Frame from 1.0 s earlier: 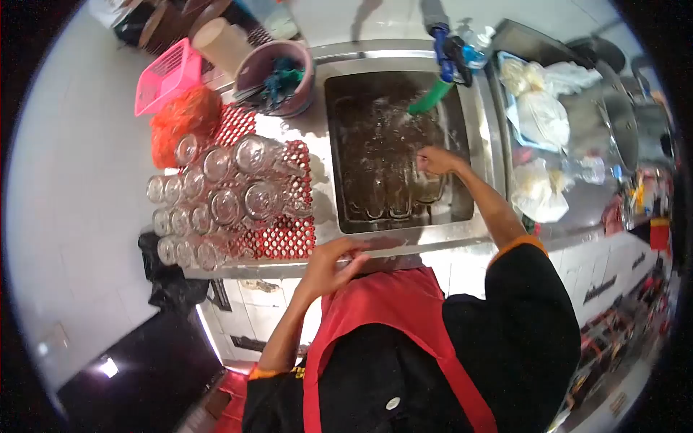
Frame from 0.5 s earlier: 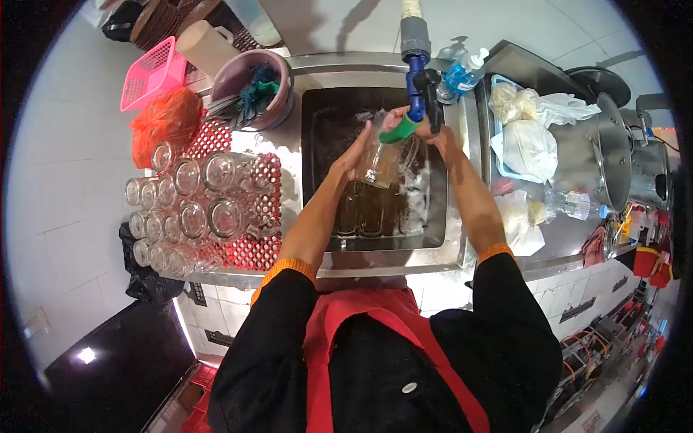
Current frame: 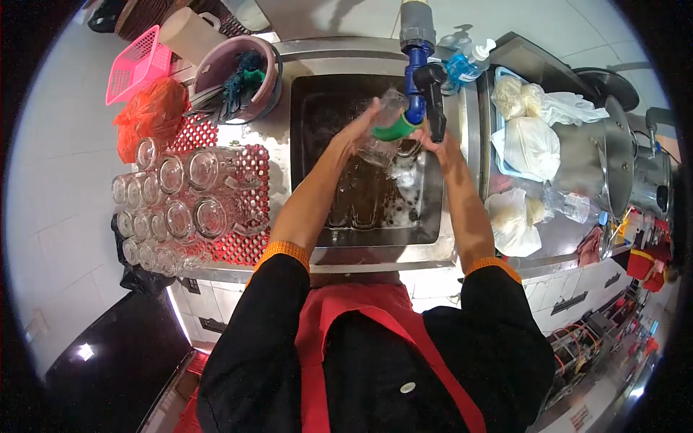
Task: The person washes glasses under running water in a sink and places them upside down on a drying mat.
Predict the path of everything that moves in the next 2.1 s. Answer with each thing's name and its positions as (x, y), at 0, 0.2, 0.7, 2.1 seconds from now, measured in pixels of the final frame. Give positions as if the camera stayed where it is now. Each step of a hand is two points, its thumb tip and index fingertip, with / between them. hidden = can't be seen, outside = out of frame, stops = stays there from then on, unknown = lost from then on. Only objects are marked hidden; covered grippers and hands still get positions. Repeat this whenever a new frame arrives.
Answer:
clear glass mug: (383, 130) (386, 125) (397, 152) (198, 294)
clear glass mug: (366, 202) (366, 202) (366, 202) (357, 167)
left hand: (382, 98)/(397, 116) (374, 102)/(390, 115) (397, 116)/(392, 109) (209, 292)/(175, 283)
right hand: (410, 108)/(418, 115) (396, 142)/(405, 131) (416, 159)/(423, 153) (353, 174)/(364, 166)

